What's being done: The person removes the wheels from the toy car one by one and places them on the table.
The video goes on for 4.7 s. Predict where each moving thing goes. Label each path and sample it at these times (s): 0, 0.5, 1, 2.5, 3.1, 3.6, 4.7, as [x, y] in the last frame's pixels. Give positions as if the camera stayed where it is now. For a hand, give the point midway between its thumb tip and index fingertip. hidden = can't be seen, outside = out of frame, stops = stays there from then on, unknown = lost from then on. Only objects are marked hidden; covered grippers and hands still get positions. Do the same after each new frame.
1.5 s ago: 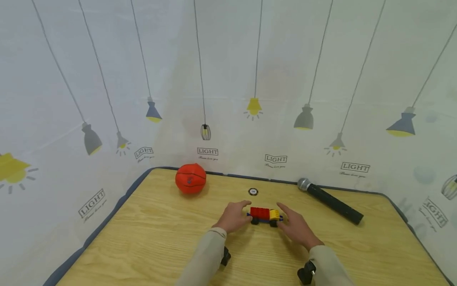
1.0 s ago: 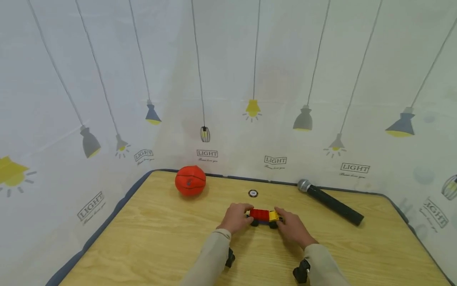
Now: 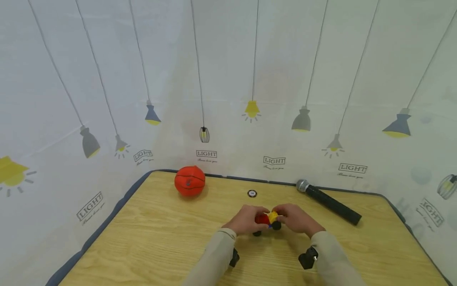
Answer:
black toy wheel: [276, 226] [276, 225] [270, 215] [268, 210] [269, 210] [268, 211] [276, 208]
left hand: [268, 215] [270, 215] [265, 206] [266, 204] [266, 205] [264, 206] [260, 202]
right hand: [272, 214] [270, 212] [272, 201] [266, 205] [266, 206] [265, 208] [275, 201]

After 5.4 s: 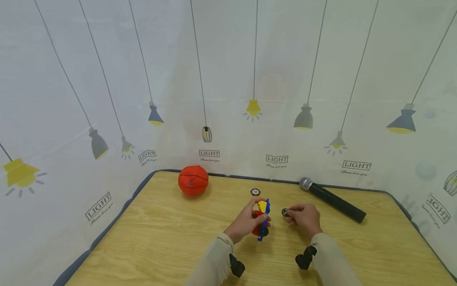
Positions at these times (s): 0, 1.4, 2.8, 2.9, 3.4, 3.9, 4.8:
right hand: [285, 207] [288, 208] [277, 209] [274, 210] [267, 218] [264, 220] [263, 221]

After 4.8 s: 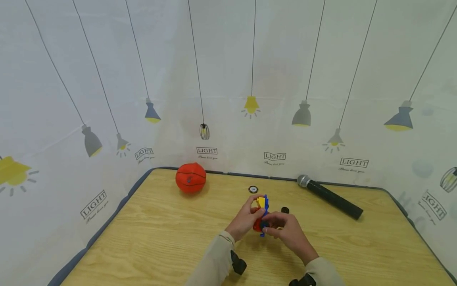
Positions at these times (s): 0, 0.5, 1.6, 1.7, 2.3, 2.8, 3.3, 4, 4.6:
black toy wheel: [264, 226] [264, 226] [262, 225] [264, 225] [269, 219] [269, 218] [282, 214] [293, 211] [293, 212]
right hand: [261, 218] [260, 221] [259, 221] [259, 220] [267, 214] [269, 211] [282, 207] [293, 206] [294, 208]

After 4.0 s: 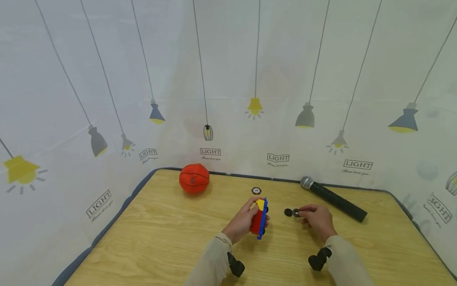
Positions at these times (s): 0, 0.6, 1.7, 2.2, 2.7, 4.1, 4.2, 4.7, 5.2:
red, yellow and blue toy car: [260, 218] [259, 219] [260, 220] [261, 219] [260, 216] [260, 212] [262, 214] [268, 215] [271, 220]
black toy wheel: [264, 231] [263, 232] hidden hidden hidden [263, 225] [267, 226] [279, 223] [283, 225]
black toy wheel: [267, 210] [266, 211] hidden hidden hidden hidden hidden hidden [265, 236]
left hand: [260, 198] [260, 199] [261, 201] [261, 200] [260, 195] [254, 196] [256, 197] [272, 209] [277, 215]
right hand: [297, 207] [297, 209] [301, 206] [297, 198] [283, 198] [264, 205] [266, 204] [273, 204] [274, 206]

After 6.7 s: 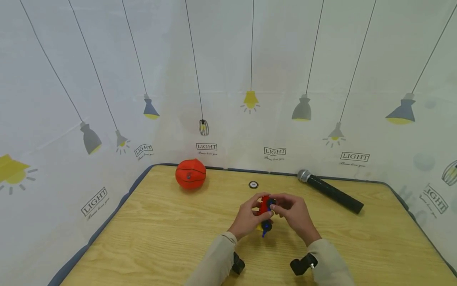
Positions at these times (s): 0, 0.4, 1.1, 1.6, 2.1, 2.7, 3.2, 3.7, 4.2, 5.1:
red, yellow and blue toy car: [266, 215] [266, 216] [266, 217] [259, 214] [257, 214] [255, 213] [256, 213] stops
black toy wheel: [272, 204] [273, 204] [271, 205] [273, 201] [289, 204] [303, 210] stops
black toy wheel: [267, 226] [268, 226] [266, 227] [259, 224] [257, 225] [256, 225] [256, 223] [259, 223] stops
left hand: [270, 199] [271, 199] [270, 201] [263, 200] [262, 200] [260, 198] [259, 196] [259, 195] [255, 190] [257, 191]
right hand: [269, 198] [269, 198] [268, 201] [269, 196] [287, 198] [300, 204] [302, 205] [290, 198] [265, 205] [256, 215]

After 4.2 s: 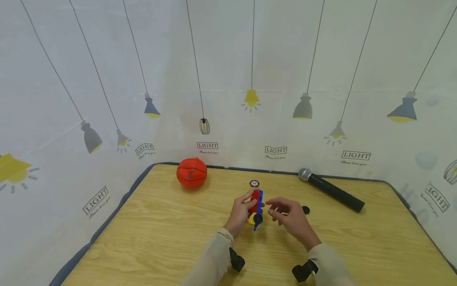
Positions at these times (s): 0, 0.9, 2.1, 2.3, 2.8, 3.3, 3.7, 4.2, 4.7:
black toy wheel: [258, 218] [259, 218] [260, 220] [259, 221] [264, 210] [277, 206] [289, 204] [307, 204] [318, 209]
right hand: [266, 204] [257, 214] [255, 217] [254, 218] [261, 205] [276, 201] [287, 199] [304, 198] [315, 205]

